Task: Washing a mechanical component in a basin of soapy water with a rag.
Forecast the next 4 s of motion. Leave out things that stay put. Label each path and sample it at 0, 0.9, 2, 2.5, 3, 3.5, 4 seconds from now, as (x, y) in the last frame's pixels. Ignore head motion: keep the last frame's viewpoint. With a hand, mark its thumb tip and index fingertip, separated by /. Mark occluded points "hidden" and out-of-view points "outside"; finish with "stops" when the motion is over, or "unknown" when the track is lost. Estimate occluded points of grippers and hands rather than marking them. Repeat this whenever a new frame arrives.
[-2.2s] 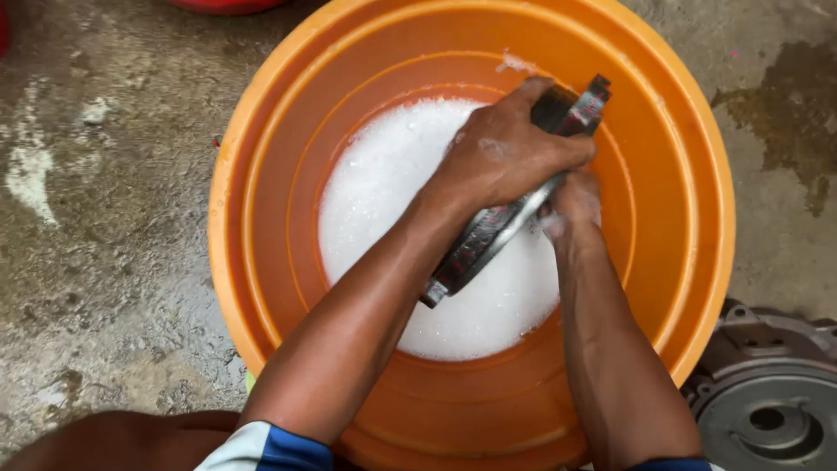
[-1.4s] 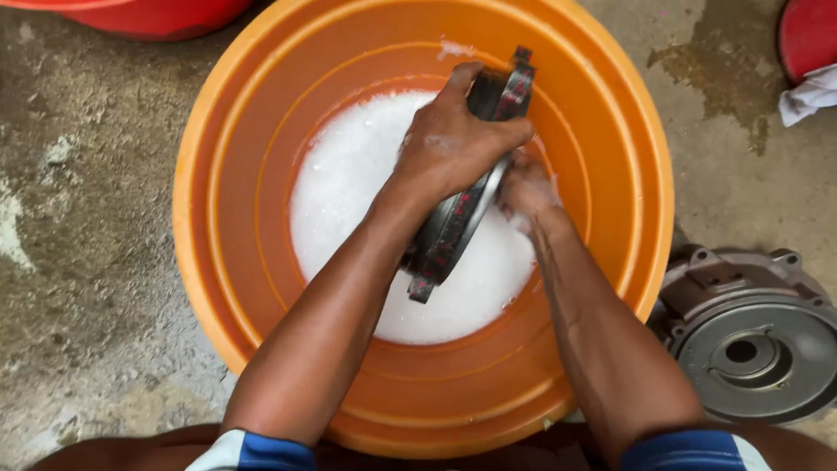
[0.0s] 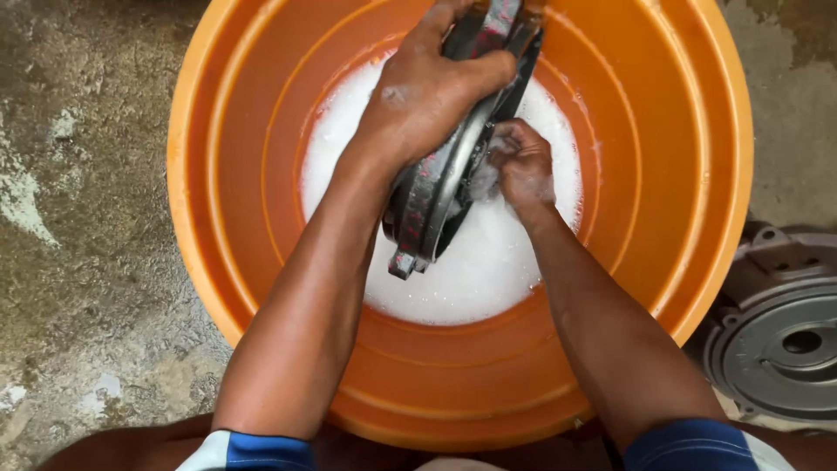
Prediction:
dark round metal housing with red paint flecks: (458, 141) (469, 156) (463, 162) (467, 163) (470, 155) (473, 151) (473, 142)
soapy gray rag: (485, 170) hidden (490, 202) (479, 217) (478, 209) (483, 192) (486, 194)
left hand: (499, 74)/(481, 15) (525, 99)/(487, 22) (514, 110)/(492, 41) (520, 111)/(495, 42) (519, 102)/(495, 33) (522, 93)/(494, 24) (525, 91)/(497, 24)
right hand: (489, 165)/(489, 134) (478, 202)/(478, 205) (514, 181)/(500, 167) (499, 183)/(487, 177) (499, 190)/(482, 182) (490, 166)/(502, 146) (491, 163)/(478, 132)

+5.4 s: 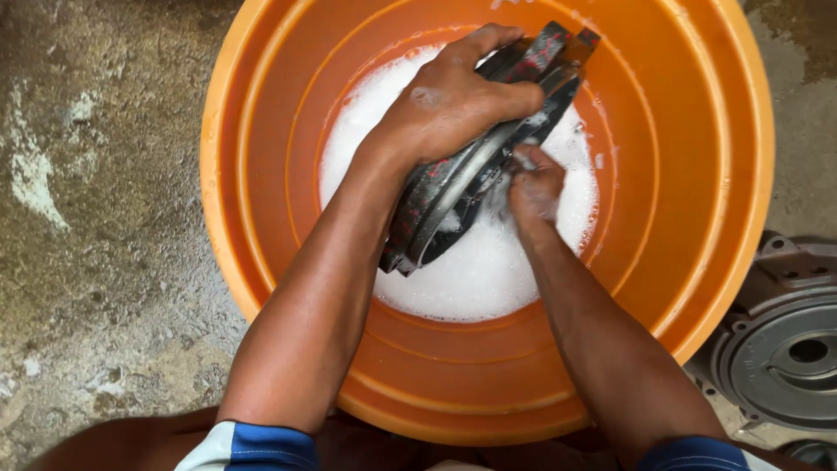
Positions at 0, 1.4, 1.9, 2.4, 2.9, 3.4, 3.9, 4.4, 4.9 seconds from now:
dark round metal housing with red paint flecks: (481, 154) (461, 172) (467, 163) (470, 157) (471, 161) (483, 132) (499, 122) (497, 98) (454, 109)
soapy gray rag: (502, 190) (481, 230) (478, 222) (475, 222) (491, 233) (496, 202) (524, 146) (565, 65) (538, 119)
left hand: (528, 105)/(515, 42) (517, 100)/(513, 75) (510, 107)/(505, 61) (519, 106)/(502, 56) (517, 93)/(499, 48) (531, 85)/(497, 11) (515, 137)/(515, 9) (495, 156)/(495, 29) (444, 91)/(417, 37)
right hand: (517, 177)/(512, 149) (500, 212)/(495, 193) (464, 230)/(483, 213) (463, 240)/(489, 213) (482, 206)/(498, 211) (501, 165)/(499, 155) (511, 126)/(525, 118) (569, 82)/(569, 34) (540, 137)/(535, 112)

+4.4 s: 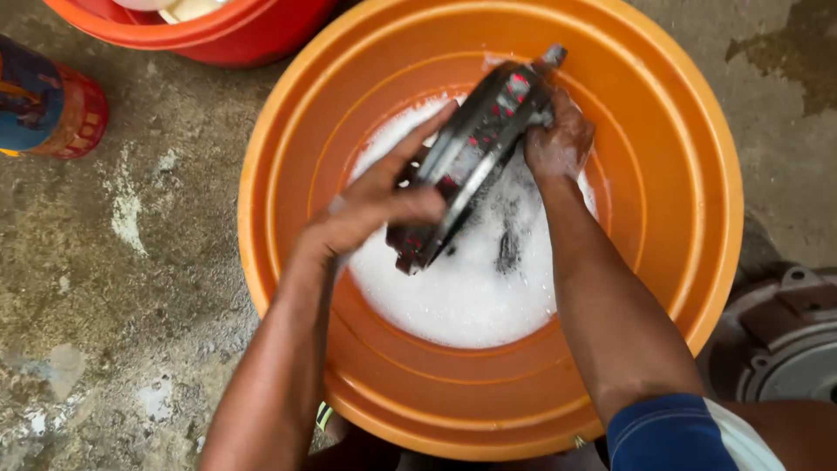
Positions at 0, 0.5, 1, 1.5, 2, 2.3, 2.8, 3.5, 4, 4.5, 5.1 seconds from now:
dark round metal housing with red paint flecks: (471, 160) (425, 177) (436, 184) (425, 192) (437, 164) (435, 167) (428, 169) (436, 167) (439, 179) (434, 174) (435, 173)
soapy gray rag: (540, 120) (525, 167) (485, 198) (460, 235) (473, 215) (473, 213) (460, 240) stops
left hand: (445, 221)/(450, 113) (412, 166)/(390, 122) (431, 161)/(417, 100) (439, 170)/(416, 113) (458, 152)/(430, 98) (458, 153)/(428, 103) (456, 144)/(427, 100) (454, 142)/(429, 104) (461, 143)/(444, 124) (456, 142)/(427, 110) (465, 139)/(434, 109)
right hand: (546, 134)/(540, 95) (529, 182)/(521, 161) (479, 206)/(487, 187) (467, 237)/(465, 212) (469, 232)/(470, 204) (463, 232)/(463, 224) (449, 260)/(439, 250) (451, 260)/(440, 245) (452, 259)/(443, 245) (447, 258)/(437, 244) (443, 258)/(437, 245)

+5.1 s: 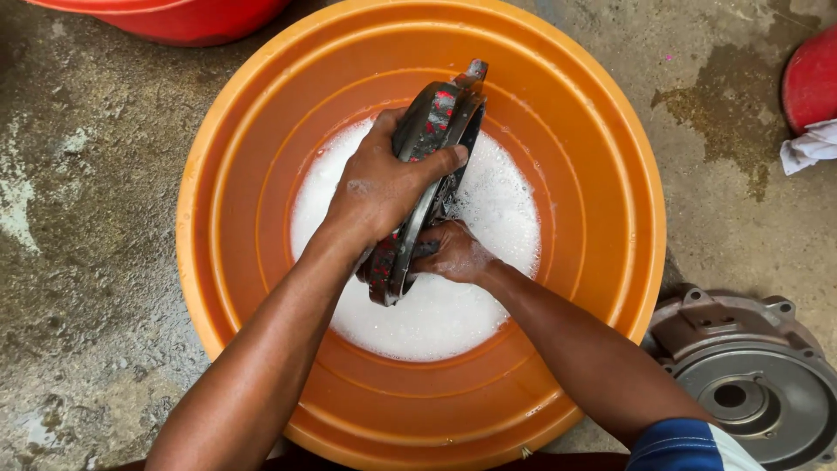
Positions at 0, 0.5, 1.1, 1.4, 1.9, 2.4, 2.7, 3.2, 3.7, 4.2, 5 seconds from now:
dark round metal housing with red paint flecks: (421, 190) (425, 184) (424, 188) (429, 196) (432, 205) (435, 206) (436, 208) (428, 184) (418, 184) stops
soapy gray rag: (426, 247) (431, 244) hidden hidden hidden (434, 263) (436, 252) (435, 261) (434, 269) (439, 247) (447, 212)
left hand: (459, 161)/(424, 122) (477, 159)/(425, 120) (471, 158)/(426, 118) (473, 168)/(425, 128) (481, 176)/(433, 130) (479, 171)/(427, 129) (486, 174)/(432, 132) (476, 154)/(429, 114) (466, 154)/(419, 118) stops
right hand: (410, 270)/(406, 257) (408, 265)/(414, 260) (418, 260)/(429, 262) (422, 250)/(431, 253) (429, 247)/(435, 244) (414, 279)/(429, 281) (422, 258)/(427, 255) (442, 209)/(454, 211) (444, 226)/(448, 227) (432, 241)/(434, 247) (442, 234)/(444, 225)

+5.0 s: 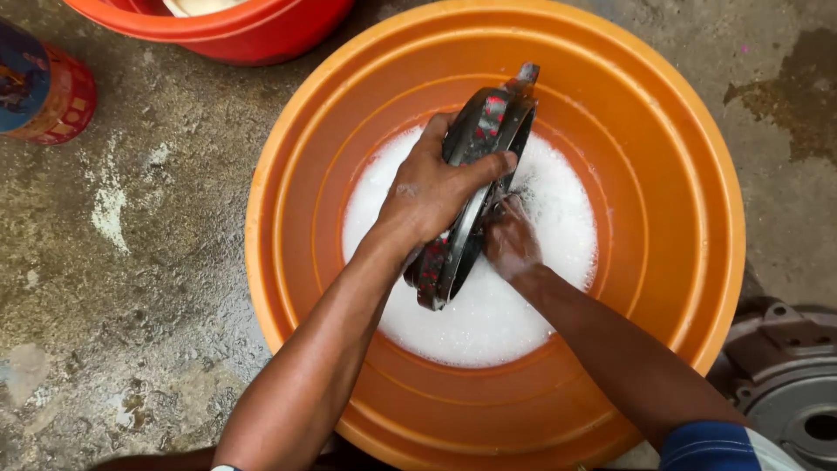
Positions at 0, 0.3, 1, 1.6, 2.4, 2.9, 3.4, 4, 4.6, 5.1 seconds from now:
dark round metal housing with red paint flecks: (471, 191) (469, 193) (467, 188) (491, 193) (474, 190) (475, 185) (471, 192) (468, 195) (472, 199) (478, 197)
soapy gray rag: (492, 220) (466, 265) (482, 229) (488, 238) (495, 248) (499, 265) (551, 181) (514, 217) (509, 243) (510, 249)
left hand: (518, 166)/(479, 132) (517, 162)/(478, 129) (512, 164)/(478, 133) (544, 171)/(500, 126) (525, 162)/(484, 121) (502, 159)/(468, 123) (498, 158)/(468, 126) (498, 166)/(466, 131) (519, 154)/(477, 138) (525, 182)/(481, 130)
right hand: (486, 242)/(488, 233) (465, 273)/(447, 266) (488, 233)/(481, 228) (501, 207)/(496, 212) (494, 224)/(498, 226) (497, 256)/(484, 255) (558, 218)/(546, 175) (504, 214)/(515, 193) (510, 235)/(495, 222) (536, 217)/(520, 235)

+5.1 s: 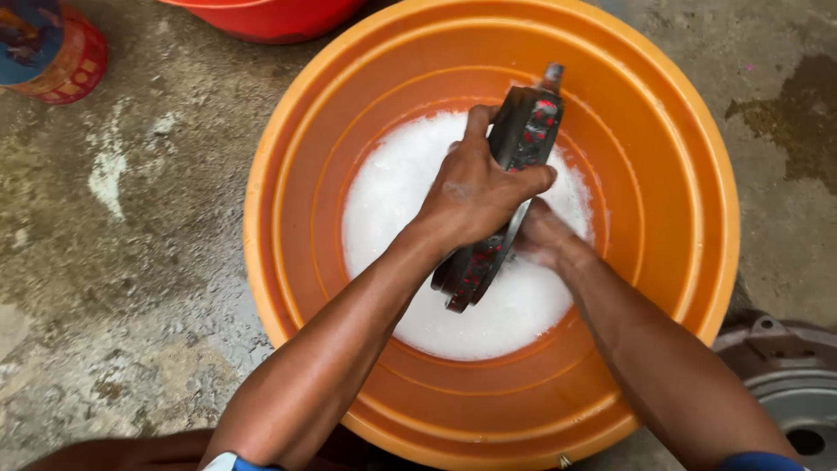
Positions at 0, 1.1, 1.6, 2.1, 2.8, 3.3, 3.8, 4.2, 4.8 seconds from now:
dark round metal housing with red paint flecks: (502, 191) (535, 198) (479, 189) (490, 192) (484, 198) (487, 193) stops
soapy gray rag: (518, 249) hidden (522, 205) (541, 219) (500, 242) (512, 259) (505, 249) (506, 241) (518, 221)
left hand: (556, 178)/(510, 124) (551, 185)/(541, 128) (499, 162)/(480, 96) (523, 171)/(495, 96) (523, 173)/(495, 107) (525, 173)/(495, 105) (528, 173)/(500, 111) (531, 178)/(504, 112) (534, 176)/(500, 104)
right hand: (547, 218)/(529, 235) (504, 217)/(508, 186) (516, 207)/(514, 171) (543, 243)/(548, 217) (500, 236)/(497, 235) (506, 252)/(509, 244) (504, 248)/(491, 228) (511, 243)/(509, 241) (534, 202)/(534, 198)

